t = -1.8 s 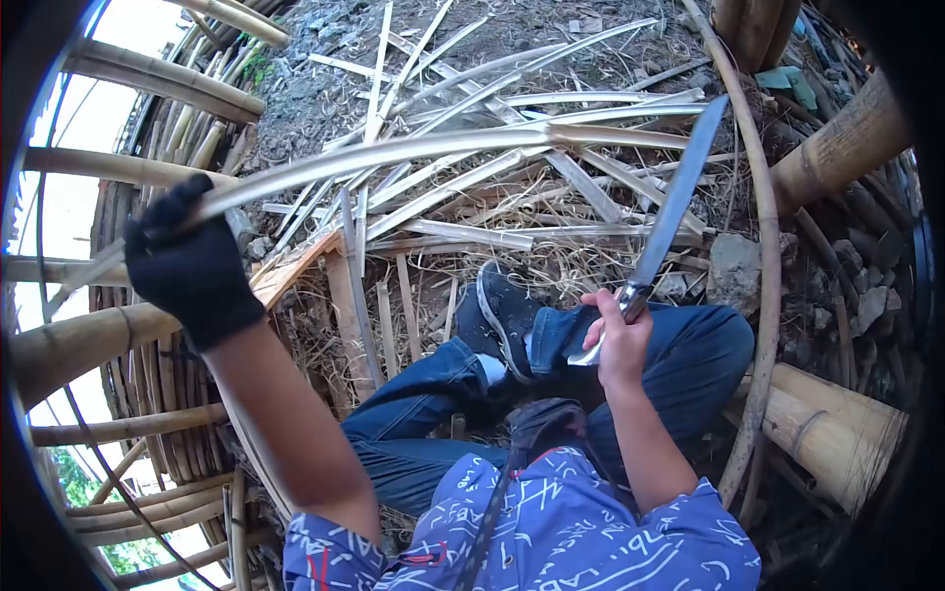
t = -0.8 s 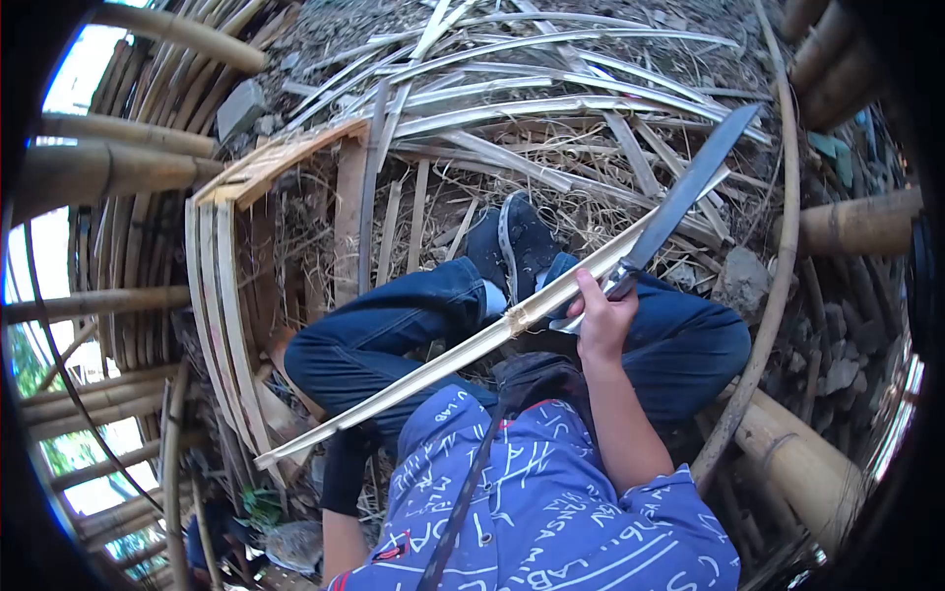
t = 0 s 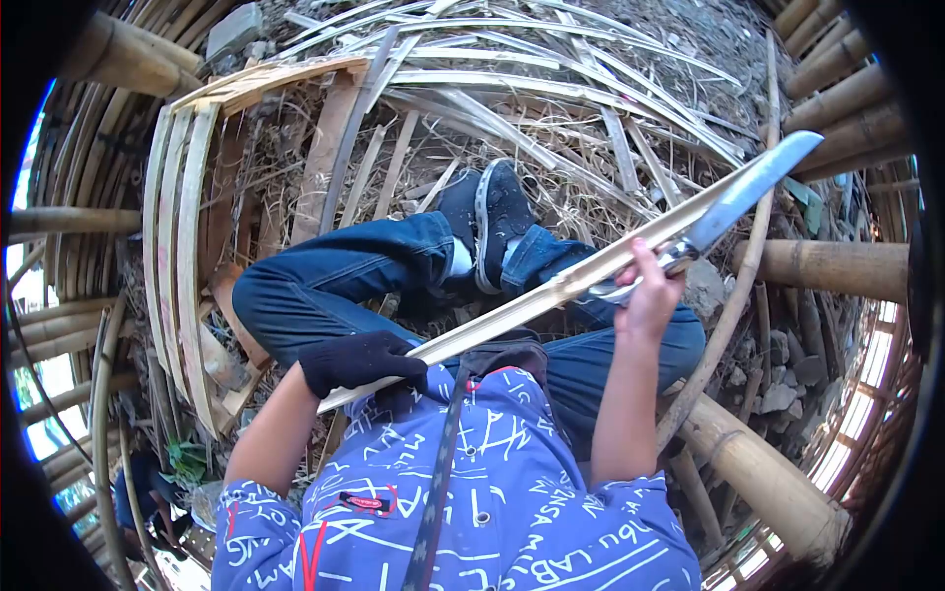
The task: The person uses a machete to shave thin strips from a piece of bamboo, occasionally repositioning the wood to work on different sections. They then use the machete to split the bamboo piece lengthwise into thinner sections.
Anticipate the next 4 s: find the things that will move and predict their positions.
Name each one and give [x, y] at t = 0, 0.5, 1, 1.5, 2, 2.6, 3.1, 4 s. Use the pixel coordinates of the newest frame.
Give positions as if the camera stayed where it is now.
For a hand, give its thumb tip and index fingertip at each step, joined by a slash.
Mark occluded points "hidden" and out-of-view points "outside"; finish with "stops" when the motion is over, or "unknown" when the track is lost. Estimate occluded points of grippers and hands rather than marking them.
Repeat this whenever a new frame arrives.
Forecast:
machete: [727, 211] [779, 170] [581, 280] [443, 166] [421, 231] [446, 239] [476, 237] [465, 215]
long bamboo strip with a node: [529, 306] [557, 286] [528, 181] [566, 196] [566, 204] [552, 207] [534, 204] [530, 200]
left hand: [423, 367]/[419, 381] [402, 383]/[388, 401] [459, 311]/[455, 315] [503, 283]/[497, 312] [512, 283]/[509, 292] [495, 307]/[483, 315] [474, 329]/[470, 321] [459, 327]/[457, 317]
right hand: [637, 235]/[651, 237] [706, 194]/[717, 199] [569, 303]/[576, 293] [561, 289]/[572, 276] [577, 260]/[593, 257] [596, 248]/[616, 248] [608, 240]/[628, 244] [588, 267]/[595, 264]

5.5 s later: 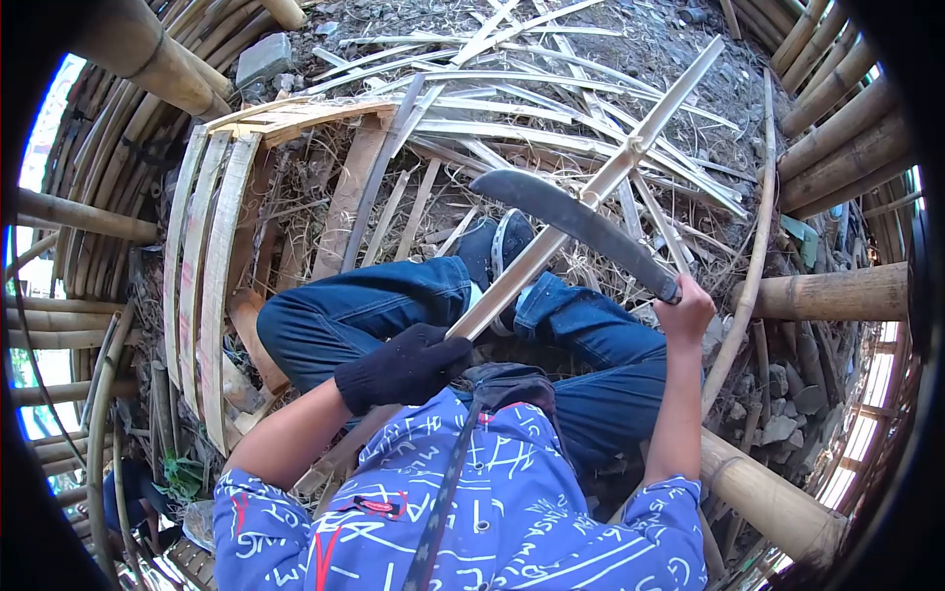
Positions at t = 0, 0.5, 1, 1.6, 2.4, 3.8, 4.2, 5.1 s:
machete: [588, 226] [535, 222] [593, 245] [515, 247] [576, 271] [474, 289] [470, 287] [492, 279]
long bamboo strip with a node: [520, 272] [531, 278] [527, 288] [519, 292] [512, 299] [472, 336] [486, 318] [526, 317]
left hand: [457, 359]/[455, 358] [469, 366]/[470, 361] [452, 383]/[453, 376] [450, 387]/[433, 383] [419, 383]/[404, 403] [424, 417]/[423, 411] [495, 319]/[493, 326] [526, 338]/[522, 349]
right hand: [671, 284]/[674, 281] [636, 280]/[642, 282] [673, 289]/[680, 287] [636, 291]/[642, 289] [674, 292]/[683, 291] [559, 336]/[569, 339] [556, 337]/[566, 339] [595, 319]/[610, 325]

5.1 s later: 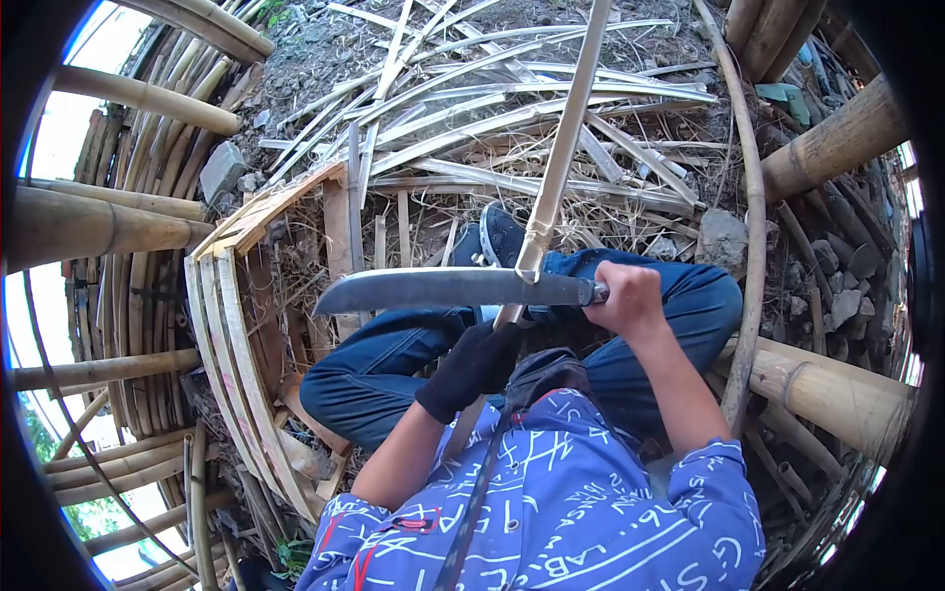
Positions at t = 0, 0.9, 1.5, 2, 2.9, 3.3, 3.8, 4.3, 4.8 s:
machete: [470, 287] [510, 306] [436, 298] [467, 317] [443, 248] [409, 277] [447, 280] [414, 296] [400, 315]
long bamboo strip with a node: [511, 310] [469, 301] [484, 324] [456, 343] [409, 299] [461, 316] [425, 322] [356, 316] [395, 350]
left hand: [518, 330]/[520, 342] [450, 346]/[455, 368] [481, 355]/[481, 373] [448, 363]/[454, 390] [418, 334]/[424, 351] [482, 362]/[469, 373] [447, 372]/[439, 382] [385, 371]/[371, 371] [425, 419]/[393, 423]
right hand: [588, 283]/[605, 283] [624, 273]/[637, 276] [567, 299]/[581, 301] [592, 280]/[607, 282] [548, 329]/[563, 323] [545, 277]/[560, 272] [574, 270]/[591, 269] [523, 365]/[537, 345] [517, 374]/[529, 344]

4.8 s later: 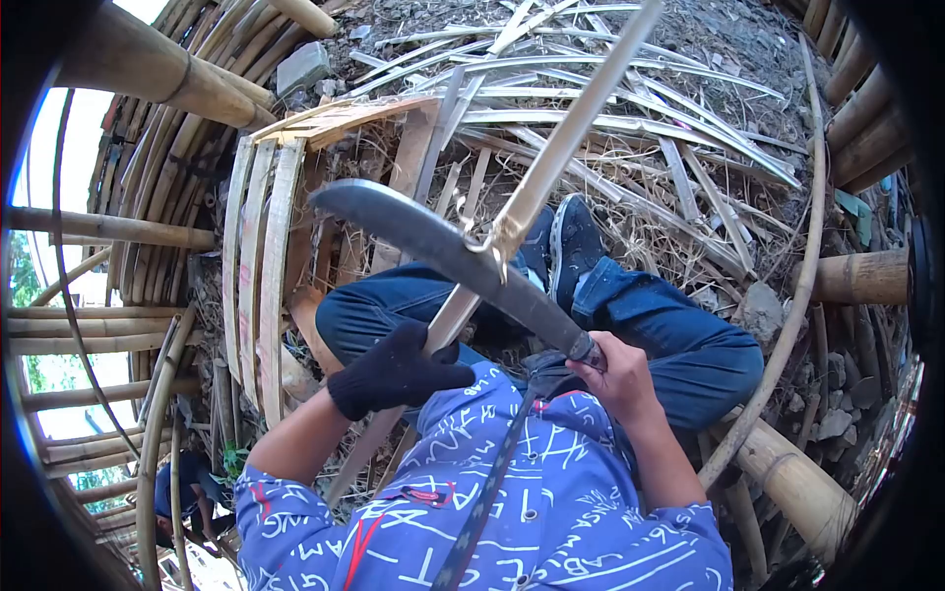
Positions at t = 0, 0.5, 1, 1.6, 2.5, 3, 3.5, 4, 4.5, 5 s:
machete: [470, 266] [473, 302] [467, 270] [494, 229] [549, 215] [563, 203] [526, 241] [572, 197] [522, 237] [585, 230]
long bamboo strip with a node: [464, 300] [465, 328] [494, 315] [498, 288] [536, 285] [547, 282] [537, 274] [532, 270] [526, 271] [532, 285]
left hand: [470, 380]/[434, 374] [466, 398]/[430, 387] [503, 379]/[474, 372] [507, 365]/[475, 364] [505, 332]/[486, 360] [533, 321]/[517, 344] [526, 307]/[511, 332] [518, 305]/[503, 330] [513, 301]/[496, 327] [496, 330]/[470, 357]
right hand: [563, 364]/[585, 340] [583, 362]/[617, 341] [561, 358]/[588, 337] [580, 341]/[605, 327] [595, 326]/[620, 327] [633, 291]/[642, 293] [623, 304]/[630, 305] [647, 270]/[653, 272] [629, 292]/[637, 291] [666, 285]/[672, 286]

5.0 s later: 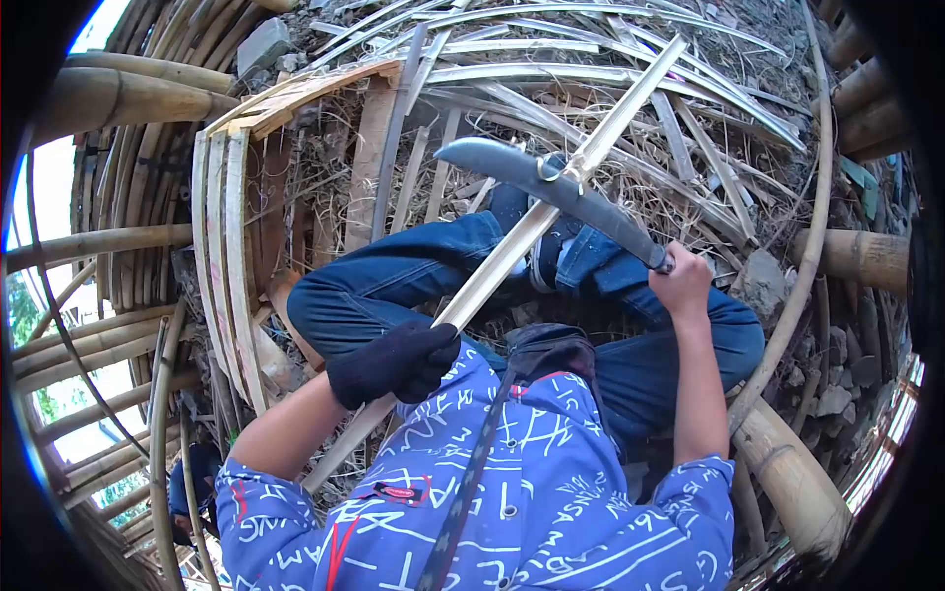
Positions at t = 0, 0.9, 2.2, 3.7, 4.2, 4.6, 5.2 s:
machete: [564, 195] [766, 223] [739, 142] [515, 206] [507, 196] [652, 205] [476, 228]
long bamboo strip with a node: [495, 269] [515, 177] [312, 189] [446, 229] [521, 251] [369, 270] [476, 233]
left hand: [456, 322]/[428, 354] [470, 283]/[464, 321] [305, 271]/[311, 319] [430, 316]/[437, 347] [488, 335]/[479, 349] [384, 351]/[378, 351] [451, 326]/[455, 338]
right hand: [657, 256]/[665, 258] [670, 280]/[663, 300] [683, 266]/[698, 267] [647, 259]/[657, 264] [632, 252]/[642, 260] [727, 261]/[738, 270] [565, 316]/[583, 319]

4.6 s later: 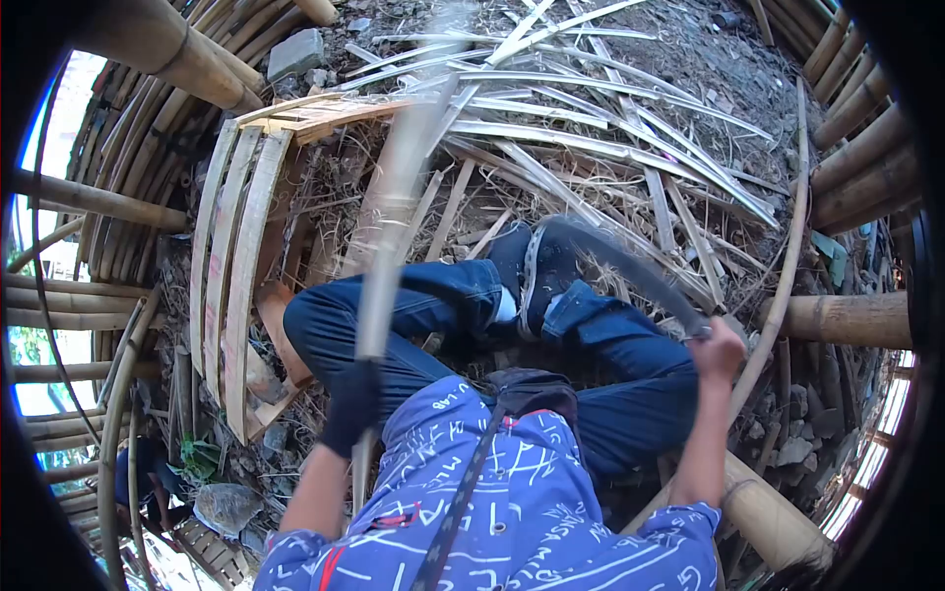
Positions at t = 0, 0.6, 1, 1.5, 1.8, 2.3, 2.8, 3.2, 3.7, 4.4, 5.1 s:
machete: [638, 270] [490, 272] [471, 261] [462, 274] [499, 292] [516, 275] [481, 288] [519, 247] [488, 287] [556, 224] [586, 253]
long bamboo strip with a node: [378, 295] [494, 275] [519, 296] [524, 308] [519, 326] [511, 317] [521, 328] [524, 320] [518, 332] [522, 325] [511, 292]
left hand: [382, 374]/[374, 374] [461, 355]/[461, 367] [485, 365]/[488, 377] [486, 380]/[490, 372] [484, 391]/[487, 380] [480, 377]/[478, 380] [482, 393]/[488, 381] [483, 390]/[484, 385] [479, 386]/[483, 383] [491, 387]/[478, 396] [477, 351]/[469, 369]
right hand: [698, 320]/[708, 329] [559, 357]/[574, 361] [555, 346]/[570, 342] [542, 359]/[557, 361] [595, 329]/[607, 326] [587, 357]/[599, 351] [574, 338]/[586, 334] [585, 334]/[598, 330] [568, 342]/[583, 343] [604, 314]/[613, 316] [574, 367]/[577, 367]

